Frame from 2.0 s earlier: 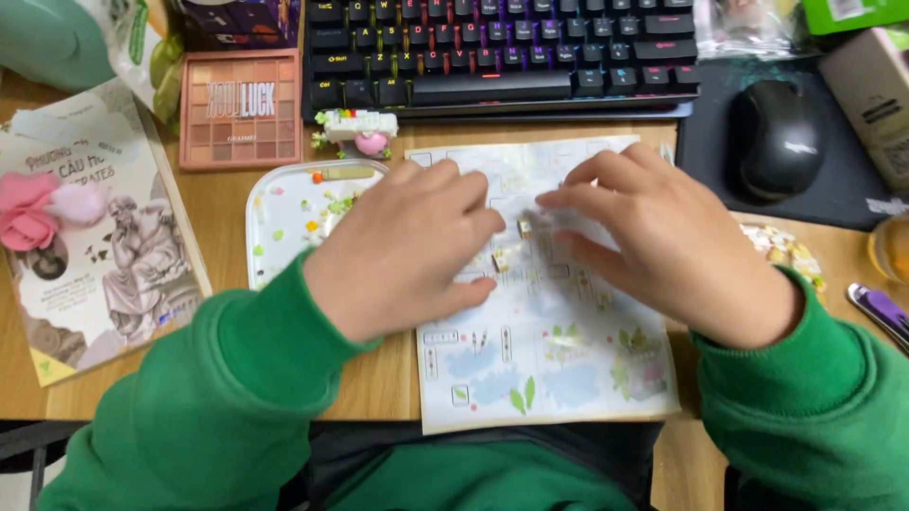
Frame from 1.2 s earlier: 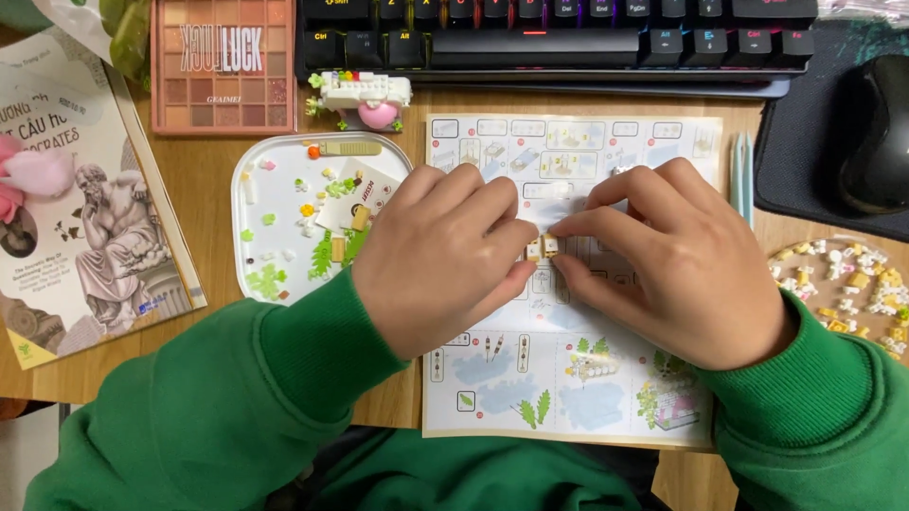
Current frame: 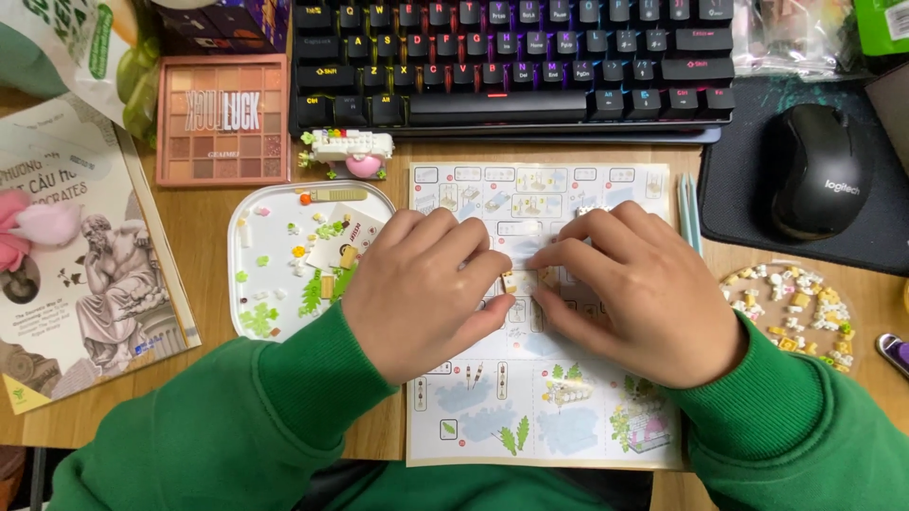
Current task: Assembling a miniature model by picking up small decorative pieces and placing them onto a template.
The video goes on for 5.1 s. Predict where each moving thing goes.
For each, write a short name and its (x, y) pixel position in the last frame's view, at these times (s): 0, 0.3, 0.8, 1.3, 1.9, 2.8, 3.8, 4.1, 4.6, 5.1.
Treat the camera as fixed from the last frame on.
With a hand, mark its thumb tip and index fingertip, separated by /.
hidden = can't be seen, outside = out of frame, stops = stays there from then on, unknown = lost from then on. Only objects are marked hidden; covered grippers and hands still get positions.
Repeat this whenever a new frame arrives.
small white and tan brick block: (508, 282) (507, 279) (510, 275) (518, 280) (518, 281) (516, 282) (539, 251) (539, 250) (545, 257) (675, 169)
small white and tan brick block: (547, 277) (543, 274) (536, 270) (529, 275) (528, 276) (527, 278) (550, 252) (551, 251) (558, 256) (686, 172)
left hand: (509, 292)/(487, 272) (502, 282)/(487, 273) (505, 281)/(488, 265) (508, 266)/(496, 265) (501, 288)/(527, 259) outside/(376, 400) (274, 317)/(273, 289) (374, 355)/(374, 328) (493, 325)/(485, 254) (495, 326)/(485, 250)
right hand: (539, 291)/(535, 262) (555, 285)/(537, 264) (543, 281)/(543, 253) (538, 285)/(531, 257) (532, 299)/(541, 256) (528, 302)/(520, 249) (538, 268)/(548, 231) (538, 264)/(549, 229) (545, 271)/(553, 243) (663, 187)/(685, 165)

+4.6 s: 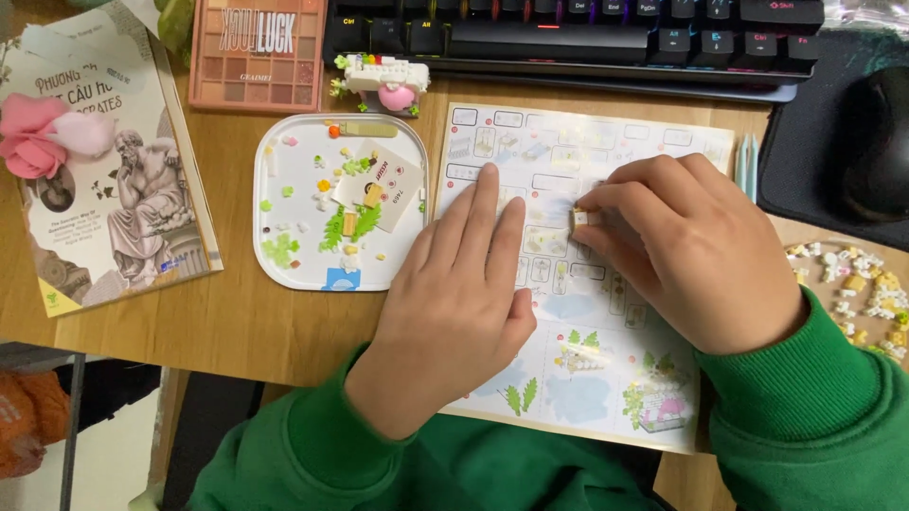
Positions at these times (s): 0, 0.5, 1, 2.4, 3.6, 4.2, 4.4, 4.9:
small white and tan brick block: (579, 217) (737, 128) (542, 236) (549, 231) stops
small white and tan brick block: (594, 217) (750, 134) (554, 239) (562, 233) stops
long white studded brick piece: (631, 167) (631, 167) (631, 167) (619, 182) (611, 188) (644, 167) (649, 162) (612, 176)
right hand: (578, 230)/(590, 200) (722, 147)/(751, 122) (538, 246)/(555, 219) (631, 187)/(653, 182) (624, 190)/(644, 188) (655, 168)/(683, 166) (671, 161)/(690, 158) (633, 181)/(638, 170)

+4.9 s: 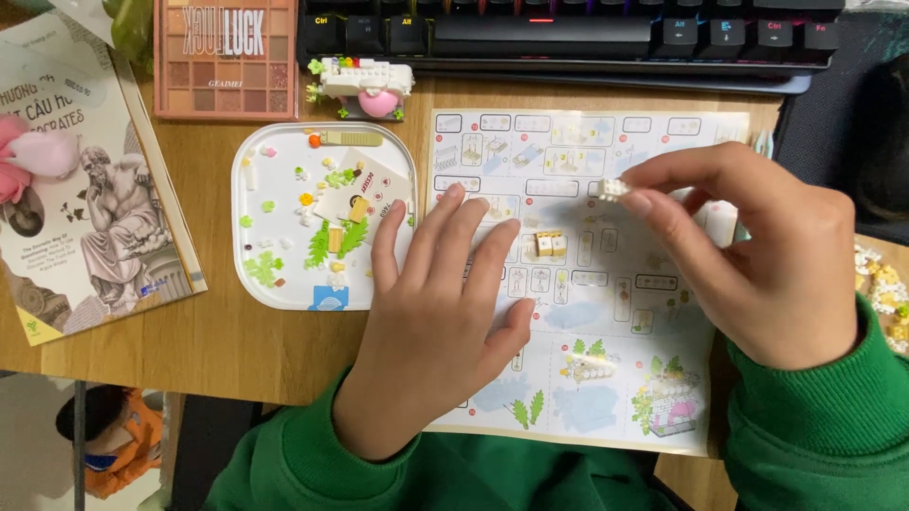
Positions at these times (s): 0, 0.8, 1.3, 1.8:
long white studded brick piece: (612, 189) (600, 186) (582, 168) (582, 170)
left hand: (524, 298)/(508, 230) (523, 295)/(508, 231) (521, 291)/(544, 240) (521, 293)/(539, 240)
right hand: (635, 193)/(640, 180) (625, 190)/(631, 160) (593, 193)/(599, 178) (555, 265)/(553, 222)

